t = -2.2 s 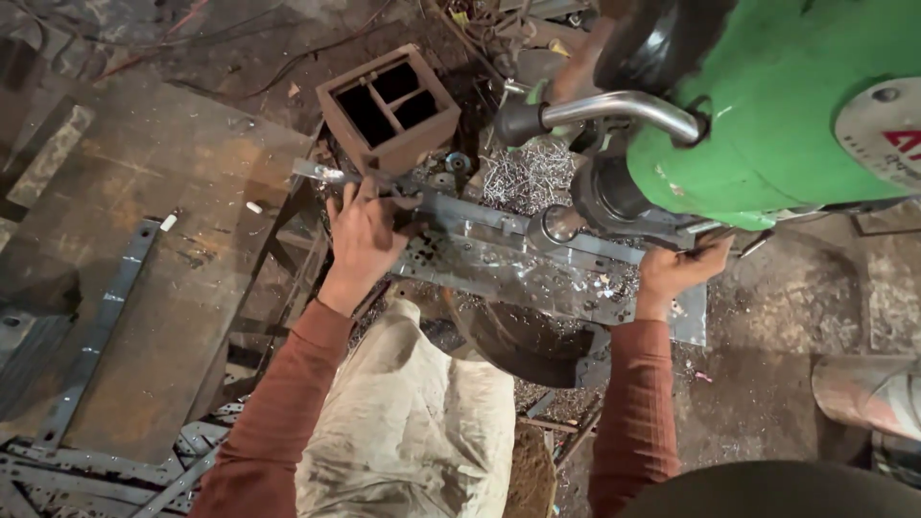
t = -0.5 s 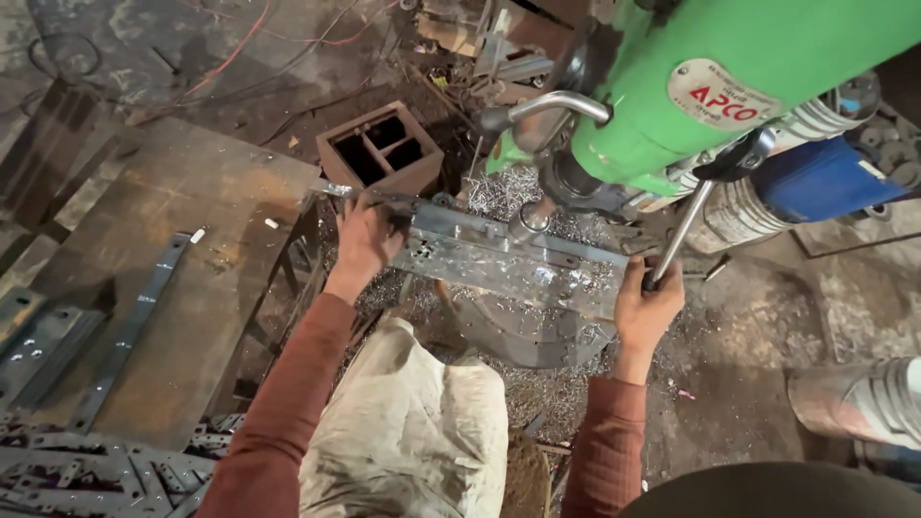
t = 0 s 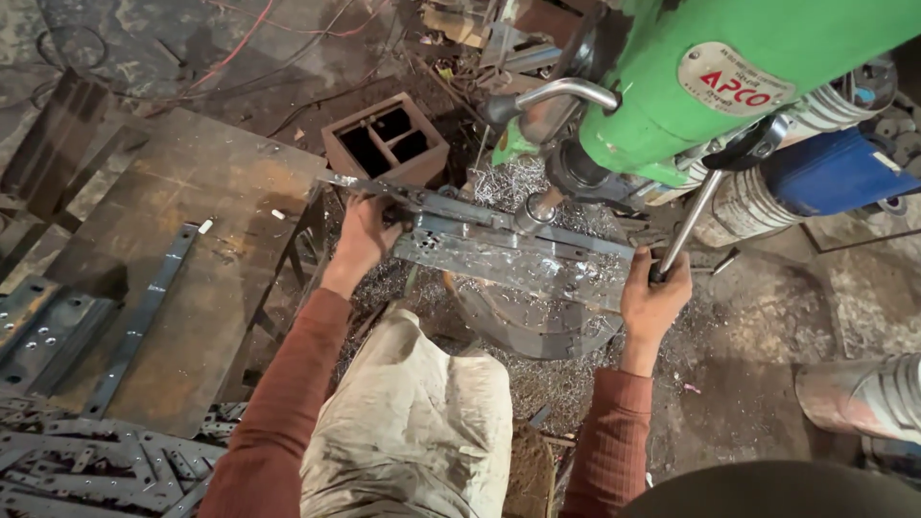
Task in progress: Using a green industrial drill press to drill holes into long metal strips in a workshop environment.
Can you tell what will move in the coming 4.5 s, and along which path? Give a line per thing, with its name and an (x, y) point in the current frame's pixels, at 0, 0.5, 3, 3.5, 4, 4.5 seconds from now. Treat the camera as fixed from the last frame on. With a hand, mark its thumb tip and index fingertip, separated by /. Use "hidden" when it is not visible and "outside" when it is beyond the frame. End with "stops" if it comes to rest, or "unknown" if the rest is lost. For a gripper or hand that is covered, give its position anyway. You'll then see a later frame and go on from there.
long flat metal strip with chalk marks: (507, 230) (489, 247) (117, 298) (110, 297) stops
chrome drill feed lever with black grip: (691, 220) (696, 224) hidden (653, 207) (639, 220) (647, 204)
left hand: (403, 222)/(401, 202) (380, 252)/(378, 210) (56, 409)/(46, 403) (45, 424)/(37, 430) (412, 69)/(409, 12) outside

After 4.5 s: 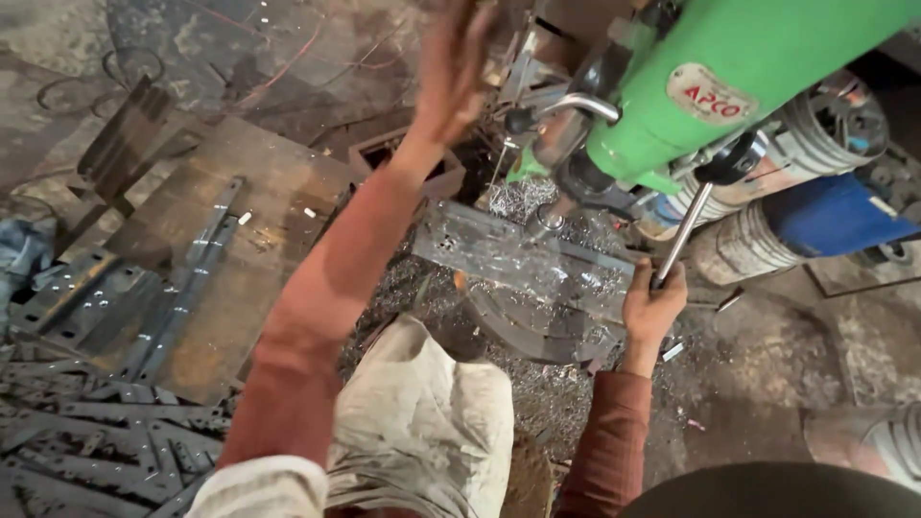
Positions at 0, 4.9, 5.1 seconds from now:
chrome drill feed lever with black grip: (684, 233) hidden (665, 287)
left hand: (475, 37)/outside (151, 437)/(157, 437) (147, 424)/(139, 424)
right hand: (645, 257)/(649, 267) (679, 282)/(687, 279) (644, 305)/(654, 306)

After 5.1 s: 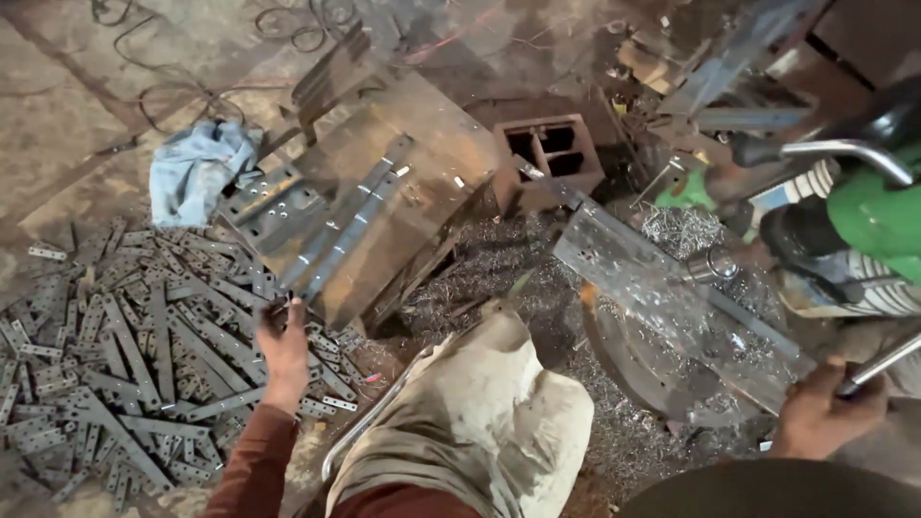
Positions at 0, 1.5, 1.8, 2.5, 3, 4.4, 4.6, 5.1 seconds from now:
left hand: (300, 305)/(293, 303) (466, 380)/(452, 327) (441, 362)/(422, 344) (466, 389)/(470, 348) (478, 407)/(479, 355) (485, 407)/(491, 365) (490, 403)/(498, 359) (480, 397)/(491, 363)

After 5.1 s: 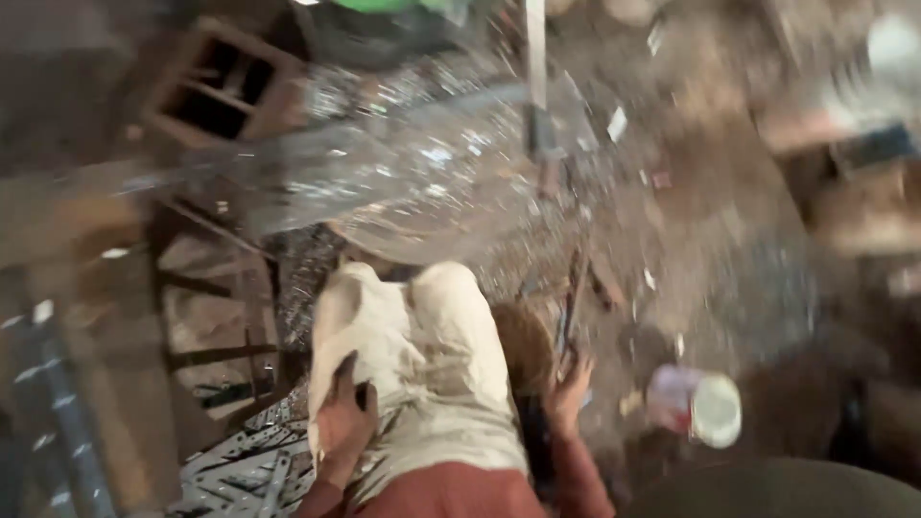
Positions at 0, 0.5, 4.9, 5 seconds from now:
left hand: (373, 389)/(356, 354) (375, 393)/(362, 368) (490, 428)/(490, 418) (502, 417)/(503, 404)
right hand: (553, 355)/(572, 339) (568, 393)/(565, 396) (566, 342)/(563, 344) (566, 336)/(564, 338)

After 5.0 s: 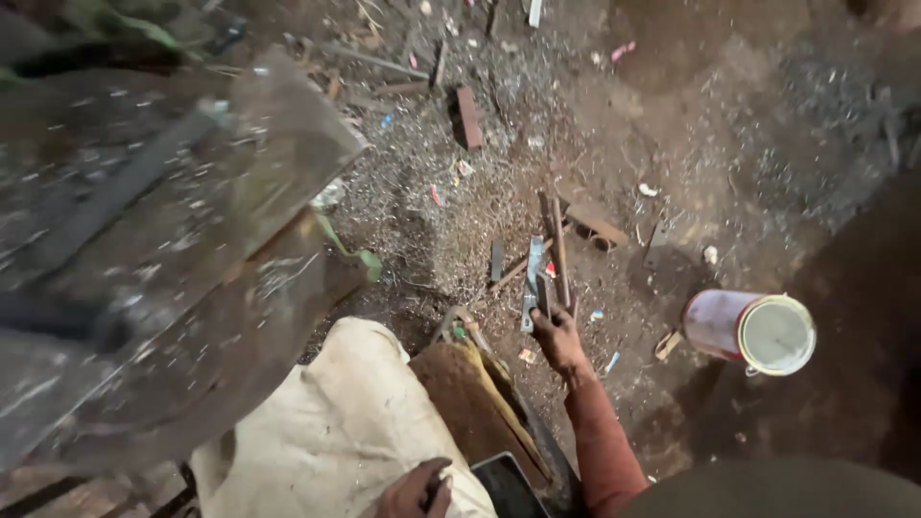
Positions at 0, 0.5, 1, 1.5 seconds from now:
short blue-grey metal strip: (532, 281) (411, 320) (115, 295) (65, 189)
small dark metal strip: (544, 295) (426, 365) (369, 396) (344, 396)
left hand: (445, 481)/(444, 463) (394, 413)/(394, 397) (21, 390)/(51, 378) outside
right hand: (532, 312)/(531, 315) (409, 383)/(406, 368) (362, 415)/(360, 409) (345, 406)/(346, 397)

